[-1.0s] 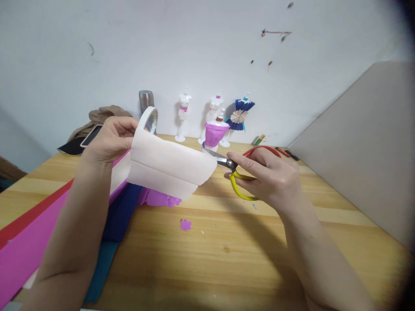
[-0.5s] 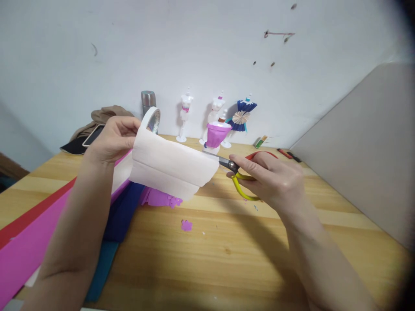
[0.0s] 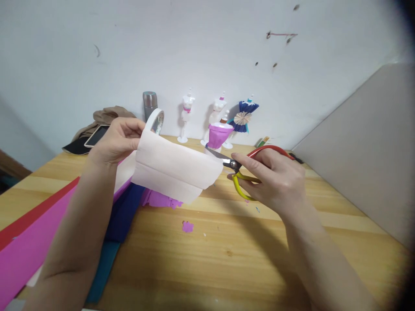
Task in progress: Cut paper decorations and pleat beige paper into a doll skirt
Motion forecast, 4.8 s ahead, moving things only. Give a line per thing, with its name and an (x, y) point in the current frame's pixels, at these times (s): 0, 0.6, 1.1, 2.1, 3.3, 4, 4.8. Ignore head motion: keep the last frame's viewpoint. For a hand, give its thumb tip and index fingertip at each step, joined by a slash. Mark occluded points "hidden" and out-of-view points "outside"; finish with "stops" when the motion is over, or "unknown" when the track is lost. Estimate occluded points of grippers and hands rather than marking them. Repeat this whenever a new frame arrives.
beige paper sheet: (174, 168) (182, 171) (182, 170) (182, 174) (187, 177) (193, 177) (193, 176)
white tape roll: (155, 124) (162, 127) (162, 126) (166, 128) (171, 131) (178, 132) (180, 131)
left hand: (152, 144)/(150, 136) (158, 148)/(156, 140) (160, 148)/(157, 141) (165, 151)/(160, 144) (169, 155)/(167, 148) (179, 156)/(173, 150) (182, 157)/(176, 151)
right hand: (237, 165)/(232, 157) (234, 167)/(230, 157) (237, 165)/(229, 158) (243, 167)/(227, 158) (245, 165)/(230, 157) (238, 164)/(233, 159) (241, 164)/(231, 159)

